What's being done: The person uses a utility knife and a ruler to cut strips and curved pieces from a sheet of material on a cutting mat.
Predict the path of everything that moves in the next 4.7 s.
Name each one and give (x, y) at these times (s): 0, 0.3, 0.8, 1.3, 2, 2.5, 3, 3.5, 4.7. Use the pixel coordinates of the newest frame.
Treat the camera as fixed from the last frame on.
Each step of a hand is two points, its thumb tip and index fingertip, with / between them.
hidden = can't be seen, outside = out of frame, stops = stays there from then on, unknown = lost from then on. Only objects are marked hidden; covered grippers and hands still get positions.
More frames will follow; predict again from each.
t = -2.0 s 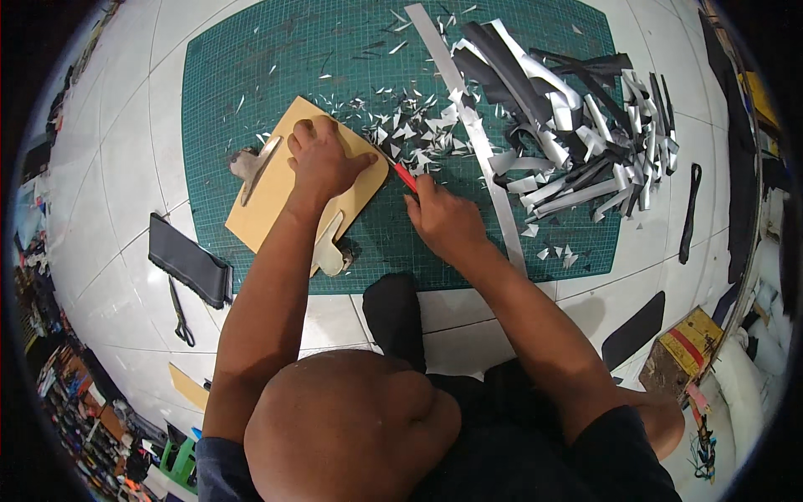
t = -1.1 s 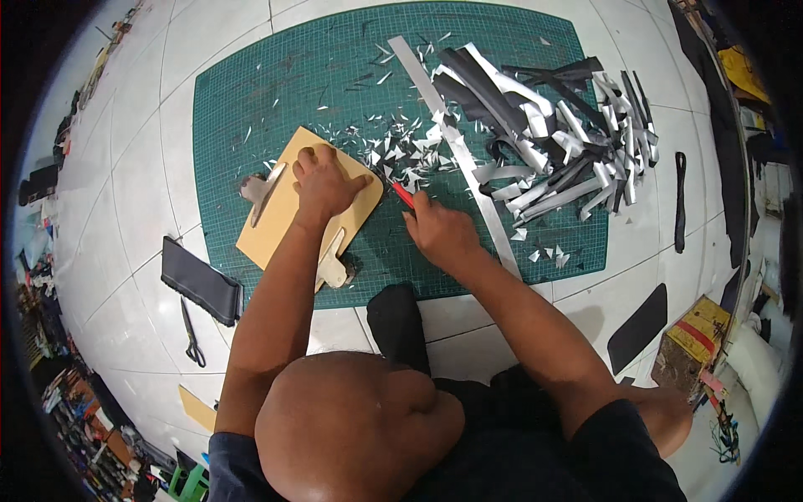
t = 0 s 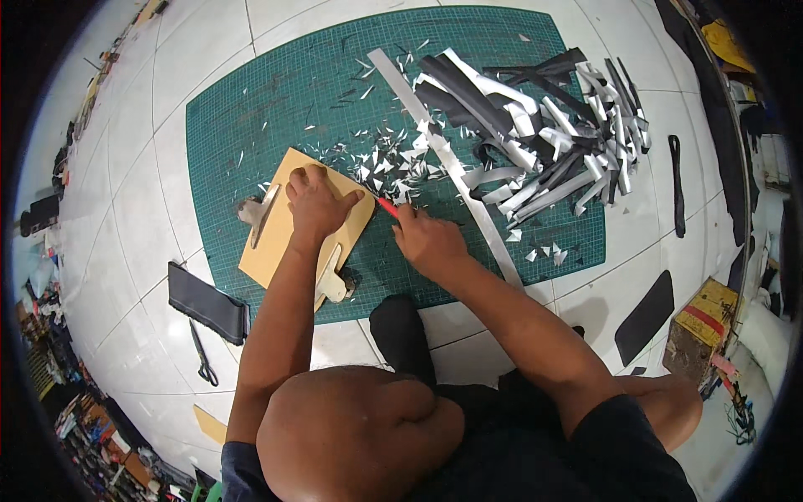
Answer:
red utility knife: (389, 208) (396, 215) (391, 210) (422, 225) (375, 211) (370, 207) (366, 210) (376, 210) (414, 216)
tan cardboard template: (305, 226) (306, 225) (305, 225) (305, 229) (300, 253) stops
left hand: (357, 194)/(318, 165) (358, 189)/(318, 162) (358, 193)/(318, 164) (299, 182)/(270, 169) (329, 196)/(295, 188) (337, 198)/(291, 187) (338, 199)/(290, 188) (335, 198)/(289, 186) (281, 215)/(248, 203)
right hand: (396, 224)/(409, 216) (407, 230)/(418, 223) (401, 228)/(412, 218) (426, 245)/(441, 237) (383, 230)/(396, 220) (380, 226)/(393, 215) (380, 228)/(390, 216) (394, 230)/(401, 219) (412, 238)/(425, 228)

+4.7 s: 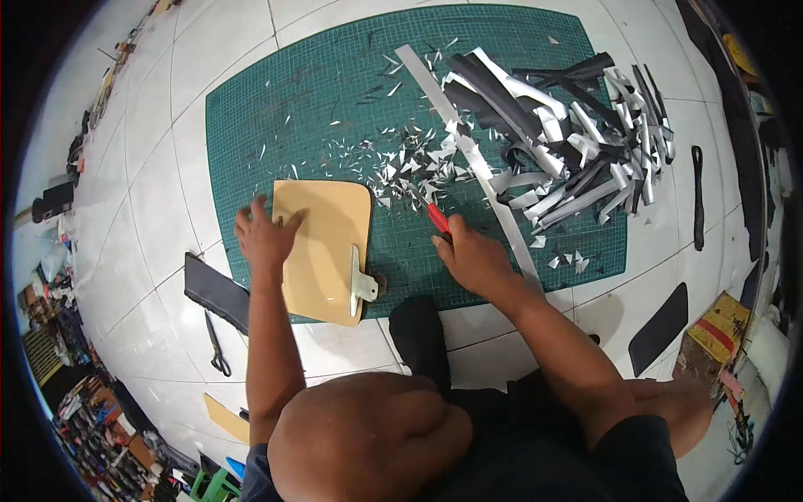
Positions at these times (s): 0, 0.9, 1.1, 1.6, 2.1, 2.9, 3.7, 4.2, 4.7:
red utility knife: (438, 217) (372, 198) (368, 199) (370, 201) (377, 200) (439, 186) (416, 259) (380, 258) (369, 255)
tan cardboard template: (320, 248) (327, 250) (325, 250) (325, 253) (323, 250) (327, 250) (312, 194) (316, 190) (317, 181)
large metal clip: (258, 259) (258, 259) (258, 259) (258, 259) (258, 259) (272, 256) (307, 130) (293, 144) (293, 144)
large metal clip: (361, 284) (361, 284) (361, 284) (361, 284) (361, 284) (361, 284) (288, 240) (263, 239) (263, 239)
left hand: (302, 210)/(268, 197) (349, 211)/(337, 173) (350, 212)/(340, 172) (351, 212)/(340, 172) (351, 215)/(335, 171) (290, 254)/(265, 236) (320, 148)/(325, 128) (322, 235)/(298, 193) (330, 241)/(304, 190)
right hand: (435, 239)/(448, 230) (378, 222)/(391, 212) (377, 221)/(390, 210) (384, 222)/(396, 214) (385, 222)/(401, 214) (433, 208)/(449, 197) (433, 272)/(439, 254) (405, 267)/(406, 250) (395, 259)/(396, 244)

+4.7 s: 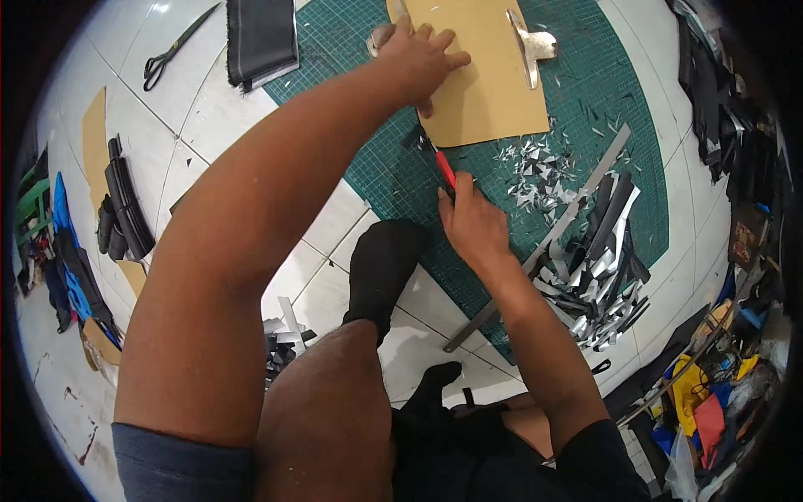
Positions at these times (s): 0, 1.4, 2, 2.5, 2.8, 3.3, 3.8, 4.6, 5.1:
red utility knife: (444, 167) (450, 165) (476, 196) (502, 223) (510, 236) stops
tan cardboard template: (477, 69) (479, 67) (468, 65) (462, 61) (463, 80) (455, 88) (468, 76) (461, 77) (455, 72)
large metal clip: (531, 46) (531, 46) (531, 46) (531, 46) (524, 50) (511, 71) (587, 76) (586, 83) (586, 83)
large metal clip: (386, 34) (386, 34) (386, 34) (391, 40) (394, 80) (385, 84) (310, 62) (561, 21) (561, 21)
left hand: (417, 108)/(462, 58) (416, 106)/(463, 56) (406, 101)/(457, 54) (393, 40)/(364, 35) (392, 79)/(380, 84) (372, 77)/(366, 80) (297, 57)/(308, 61) (415, 74)/(384, 68) (417, 80)/(389, 66)
right hand: (443, 190)/(460, 184) (451, 191)/(467, 186) (484, 216)/(497, 210) (492, 233)/(512, 226) (523, 157)/(549, 147) (526, 51)/(534, 58) (603, 80)/(592, 90) (557, 54)/(569, 61) (517, 106)/(538, 101)

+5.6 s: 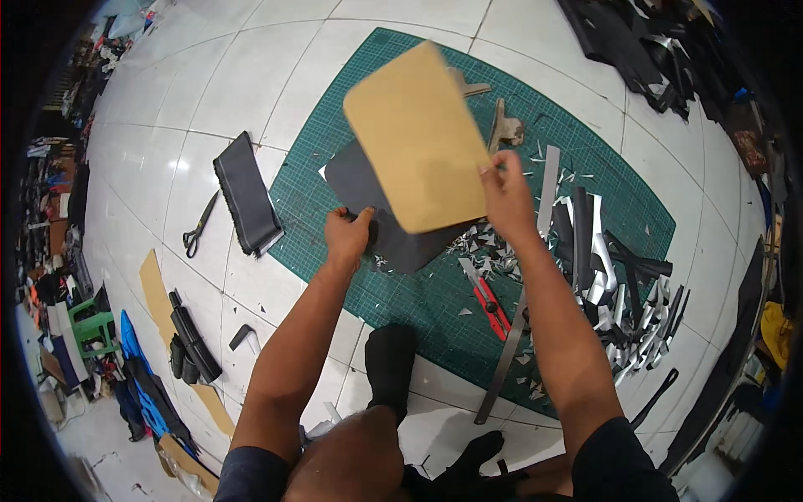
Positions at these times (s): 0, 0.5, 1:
tan cardboard template: (420, 136) (586, 142) (609, 168)
dark gray fabric sheet: (383, 211) (410, 190) (385, 174)
left hand: (370, 205)/(347, 206) (383, 214)/(371, 204) (345, 171)/(348, 180)
right hand: (486, 164)/(495, 161) (634, 189)/(652, 190) (721, 338)/(731, 339)

